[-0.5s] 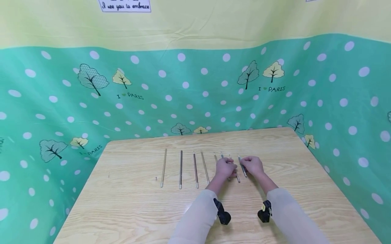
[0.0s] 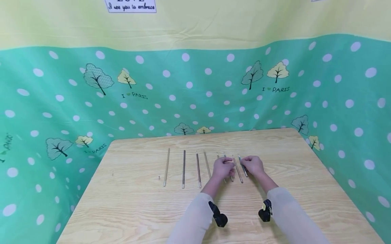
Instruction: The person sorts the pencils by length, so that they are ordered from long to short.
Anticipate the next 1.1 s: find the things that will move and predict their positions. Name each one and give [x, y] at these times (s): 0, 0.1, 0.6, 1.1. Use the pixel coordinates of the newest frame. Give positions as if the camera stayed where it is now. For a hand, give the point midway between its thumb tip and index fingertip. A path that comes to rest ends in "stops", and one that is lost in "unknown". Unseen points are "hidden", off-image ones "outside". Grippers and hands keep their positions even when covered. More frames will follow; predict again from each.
left hand: [232, 163] [231, 163] [224, 163] [215, 164]

